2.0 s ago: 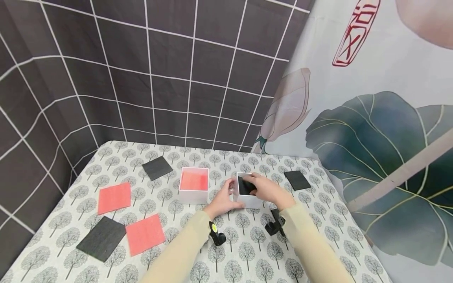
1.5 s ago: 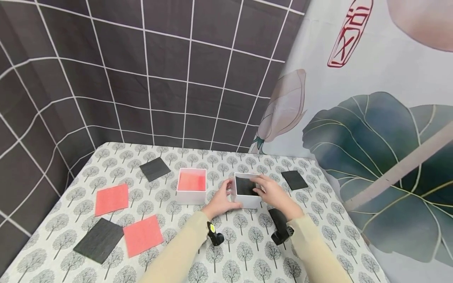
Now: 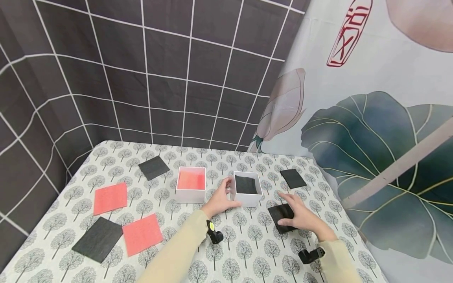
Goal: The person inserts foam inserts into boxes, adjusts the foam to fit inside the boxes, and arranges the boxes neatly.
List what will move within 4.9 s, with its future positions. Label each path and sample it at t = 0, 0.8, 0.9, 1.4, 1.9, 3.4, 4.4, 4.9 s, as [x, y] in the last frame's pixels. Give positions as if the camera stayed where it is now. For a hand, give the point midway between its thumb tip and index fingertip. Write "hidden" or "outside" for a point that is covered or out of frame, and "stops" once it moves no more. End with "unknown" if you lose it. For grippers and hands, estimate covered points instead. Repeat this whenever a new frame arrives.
black foam square: [282, 218] [281, 218] [281, 218] [279, 216] [279, 216] [276, 193] [258, 181] [248, 180]
right hand: [281, 208] [285, 220] [285, 220] [281, 217] [282, 217] [279, 194] [259, 181] [250, 180]

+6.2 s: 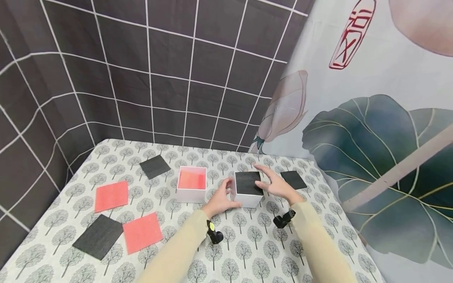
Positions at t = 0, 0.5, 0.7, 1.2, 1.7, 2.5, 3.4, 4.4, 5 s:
right hand: [258, 174] [260, 180] [260, 183] [257, 186] [251, 185] [239, 184] [244, 181] [262, 171] [275, 172]

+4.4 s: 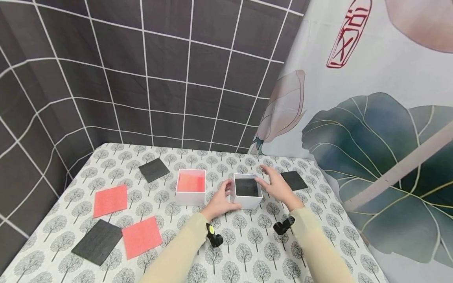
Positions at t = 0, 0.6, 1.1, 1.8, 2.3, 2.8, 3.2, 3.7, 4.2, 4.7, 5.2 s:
black foam square: [294, 181] [294, 181] [294, 181] [291, 178] [292, 178] [292, 178] [290, 179] [291, 179] [289, 179] [285, 179] [281, 181]
right hand: [261, 172] [275, 173] [287, 175] [299, 182] [299, 182] [299, 183] [296, 188] [298, 189] [298, 185] [294, 183] [289, 184]

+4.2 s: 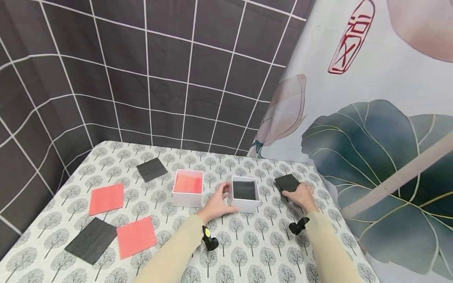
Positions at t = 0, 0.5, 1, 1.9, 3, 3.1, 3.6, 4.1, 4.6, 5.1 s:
black foam square: [287, 183] [283, 182] [278, 185] [268, 181] [249, 186] [248, 187] stops
right hand: [296, 189] [293, 187] [287, 188] [277, 186] [257, 187] [256, 187] [254, 188] [252, 187] [258, 185] [257, 189]

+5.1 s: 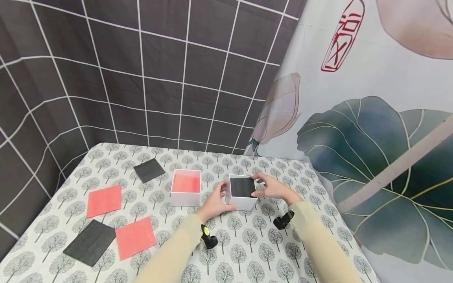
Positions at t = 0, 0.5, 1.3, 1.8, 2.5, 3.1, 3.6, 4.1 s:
left hand: [235, 194] [235, 195] [235, 194] [235, 194] [233, 193] [228, 201] [208, 218] [167, 224]

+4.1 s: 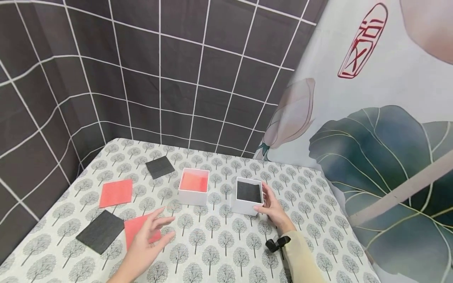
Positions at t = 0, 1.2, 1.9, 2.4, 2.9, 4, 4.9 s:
black foam square: [101, 231] [104, 230] [107, 231] [108, 229] [107, 227] [131, 218] [134, 216]
red foam square: [139, 231] [139, 231] [139, 231] [139, 231] [139, 231] [156, 223] [143, 239]
left hand: [172, 220] [101, 230] [106, 231] [107, 233] [103, 231] [129, 221] [133, 216]

